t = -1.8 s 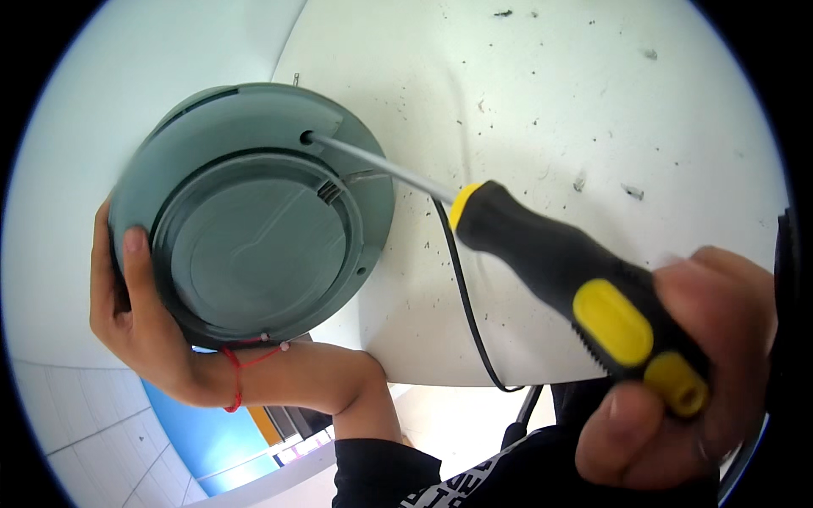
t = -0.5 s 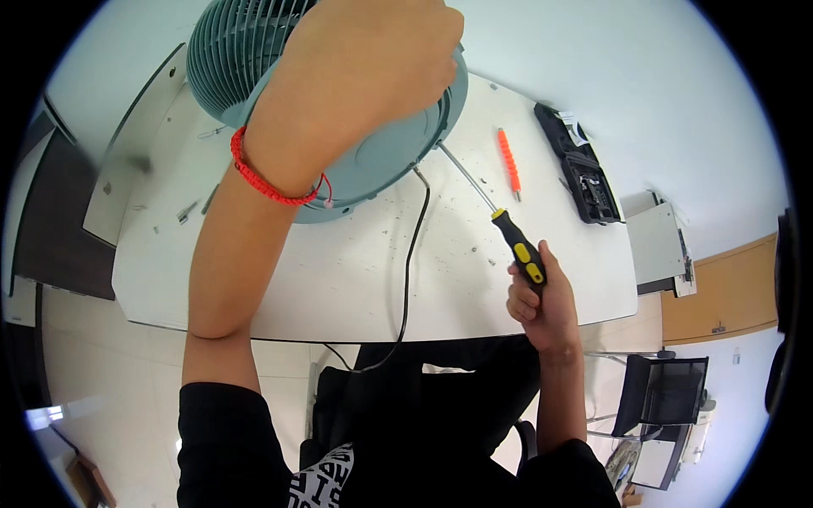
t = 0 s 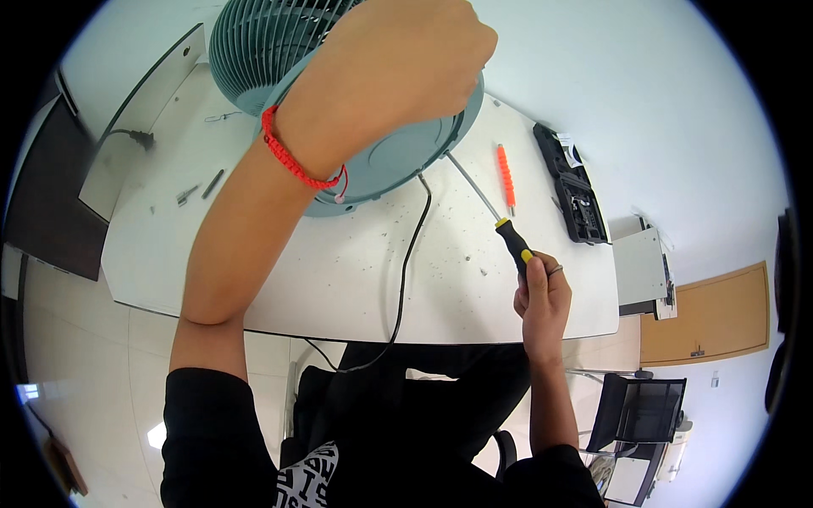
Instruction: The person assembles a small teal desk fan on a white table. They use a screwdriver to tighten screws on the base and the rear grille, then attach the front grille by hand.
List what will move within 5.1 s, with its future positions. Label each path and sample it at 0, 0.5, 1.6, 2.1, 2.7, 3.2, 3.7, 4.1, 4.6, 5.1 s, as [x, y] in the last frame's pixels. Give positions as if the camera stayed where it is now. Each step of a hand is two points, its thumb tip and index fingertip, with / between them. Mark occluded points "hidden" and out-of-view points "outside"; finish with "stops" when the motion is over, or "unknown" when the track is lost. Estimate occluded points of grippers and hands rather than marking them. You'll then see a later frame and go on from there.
teal desk fan: [349, 95] [342, 97] [335, 96] [340, 96] [339, 90] [349, 94] [340, 96] [342, 76] [381, 80] [427, 87]
black and yellow screwdriver: [506, 230] [502, 228] [481, 220] [481, 216] [490, 225] [486, 221] [487, 220] [513, 244] [506, 271] [502, 283]
left hand: [458, 58]/[435, 61] [461, 68]/[434, 59] [439, 57]/[416, 28] [442, 59]/[414, 36] [450, 62]/[419, 44] [444, 57]/[415, 37] [439, 60]/[421, 37] [461, 88]/[455, 81] [499, 115]/[496, 116] [541, 142]/[540, 135]
right hand: [533, 257]/[521, 258] [510, 245]/[518, 247] [497, 227]/[485, 244] [493, 232]/[477, 243] [502, 239]/[483, 242] [504, 234]/[488, 244] [492, 240]/[508, 230] [514, 269]/[523, 244] [530, 293]/[500, 284] [522, 298]/[497, 288]

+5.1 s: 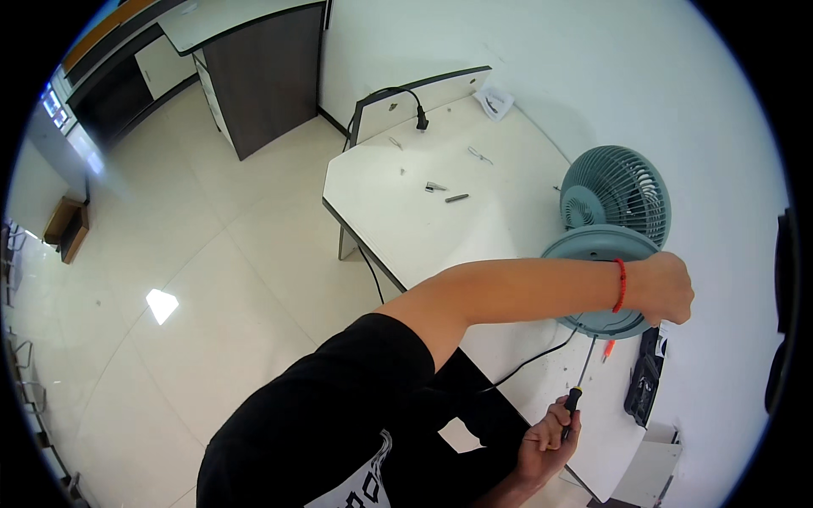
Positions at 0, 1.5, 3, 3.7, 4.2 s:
teal desk fan: [610, 236] [592, 249] [592, 249] [599, 262] [593, 299]
black and yellow screwdriver: [574, 395] [487, 442] [465, 448] [490, 451] [493, 449]
small silver screw: [401, 171] [471, 279] [495, 352] [535, 340] [533, 350]
left hand: [653, 314]/[655, 308] [470, 280]/[479, 289] [505, 363]/[501, 372] [550, 235]/[538, 193] [530, 285]/[526, 259]
right hand: [579, 413]/[569, 396] [476, 463]/[497, 447] [450, 462]/[478, 451] [474, 469]/[495, 453] [479, 469]/[498, 453]

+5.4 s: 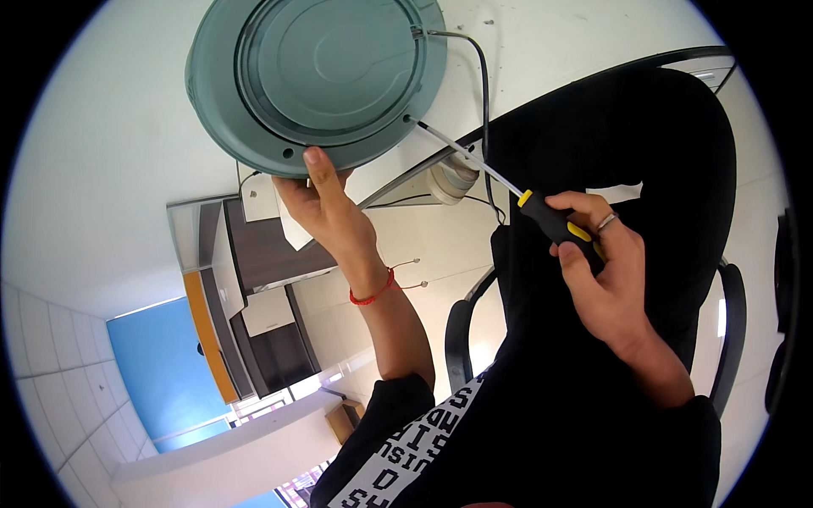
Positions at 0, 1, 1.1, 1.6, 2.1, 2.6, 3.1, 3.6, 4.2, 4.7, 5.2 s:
black and yellow screwdriver: [531, 203] [503, 184] [501, 184] [515, 168] [531, 162] [526, 150] [522, 150] [538, 150] [568, 154] [568, 157] [577, 148]
left hand: [306, 148]/[296, 136] [308, 150]/[293, 136] [310, 150]/[294, 136] [308, 155]/[293, 141] [311, 153]/[297, 139] [310, 153]/[299, 140] [336, 152]/[296, 142] [398, 141]/[321, 142] [413, 137]/[352, 127] stops
right hand: [567, 245]/[558, 204] [547, 233]/[536, 189] [543, 235]/[533, 190] [556, 228]/[582, 164] [584, 207]/[617, 139] [589, 190]/[630, 117] [579, 196]/[631, 114] [604, 181]/[627, 119] [617, 195]/[627, 152] [620, 186]/[617, 140] [618, 201]/[637, 135]

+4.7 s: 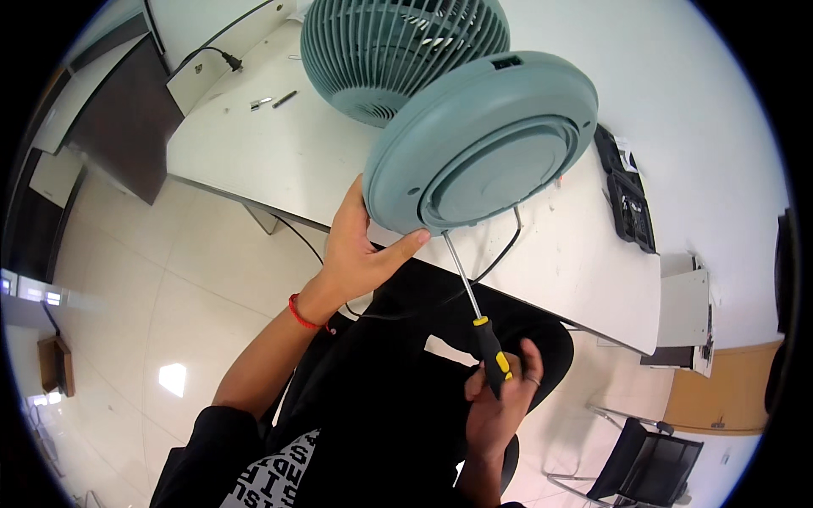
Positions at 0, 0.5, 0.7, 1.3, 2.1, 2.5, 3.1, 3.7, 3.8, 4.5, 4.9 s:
teal desk fan: [451, 104] [446, 100] [449, 102] [443, 99] [442, 90] [451, 93] [442, 87] stops
black and yellow screwdriver: [484, 329] [488, 326] [485, 330] [482, 328] [485, 326] [488, 333] [560, 328] [558, 326] [556, 327] [478, 370] [459, 390]
small silver screw: hidden hidden hidden hidden [211, 111] [211, 111] [211, 111] [228, 132] [232, 136] [257, 168] [325, 250]
left hand: [424, 233]/[395, 167] [423, 233]/[396, 172] [423, 235]/[398, 174] [421, 234]/[394, 172] [428, 238]/[403, 172] [422, 238]/[391, 170] [373, 211]/[383, 151] [233, 109]/[233, 106] [238, 107]/[237, 106] [227, 171]/[236, 152] [295, 282]/[278, 198]
right hand: [512, 367]/[517, 340] [501, 372]/[526, 343] [501, 376]/[535, 349] [497, 378]/[541, 349] [512, 366]/[525, 340] [505, 380]/[525, 353] [549, 371]/[557, 343] [543, 350]/[544, 320] [536, 349]/[544, 317] [465, 412]/[477, 346] [451, 431]/[456, 370]

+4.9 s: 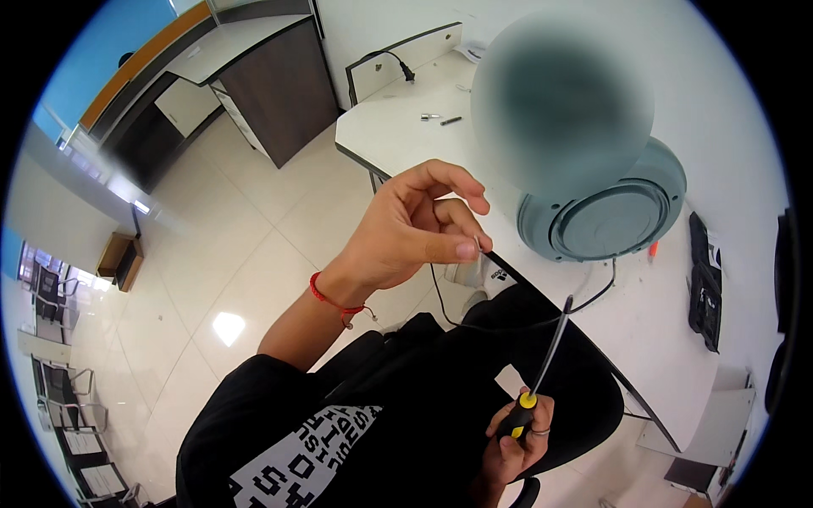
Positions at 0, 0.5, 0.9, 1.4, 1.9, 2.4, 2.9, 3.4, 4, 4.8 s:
black and yellow screwdriver: [527, 403] [557, 392] [598, 401] [598, 397] [597, 402] [596, 397] [594, 403] [583, 403] [484, 392] [494, 402]
small silver screw: [478, 243] hidden hidden hidden [448, 138] [448, 138] [448, 138] hidden hidden hidden
small silver screw: hidden hidden hidden hidden hidden hidden hidden hidden [462, 244] [501, 268]
left hand: [466, 248]/[472, 188] [443, 128]/[443, 115] [468, 93]/[472, 88] [467, 90]/[470, 87] [447, 86]/[458, 87] [454, 98]/[454, 92] [460, 99]/[460, 96] [456, 90]/[448, 86] [448, 236]/[460, 226] [489, 261]/[512, 246]
right hand: [507, 436]/[530, 386] [542, 425]/[556, 382] [575, 436]/[571, 421] [580, 424]/[598, 394] [580, 427]/[596, 397] [581, 423]/[596, 394] [573, 428]/[590, 396] [565, 432]/[584, 400] [474, 417]/[501, 390] [488, 429]/[512, 408]

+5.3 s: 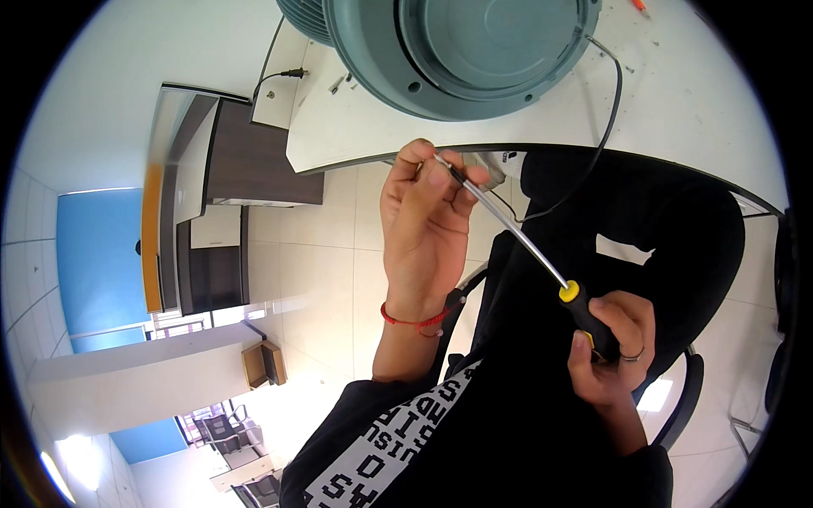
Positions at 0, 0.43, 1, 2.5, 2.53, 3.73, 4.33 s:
teal desk fan: [451, 43] [451, 43] [451, 43] [451, 43] [451, 43] outside outside
black and yellow screwdriver: [572, 296] [550, 274] [529, 249] [517, 213] [515, 216] [609, 166] [623, 152]
small silver screw: [441, 160] [420, 101] [423, 91] hidden hidden hidden hidden
left hand: [421, 172]/[428, 149] [404, 114]/[425, 106] [401, 96]/[422, 91] [417, 127]/[441, 106] [417, 129]/[440, 105] [471, 79]/[404, 44] [482, 87]/[424, 59]
right hand: [579, 337]/[597, 301] [548, 356]/[587, 325] [537, 359]/[571, 320] [544, 332]/[576, 287] [536, 342]/[577, 294] [644, 258]/[724, 200] [656, 236]/[732, 171]

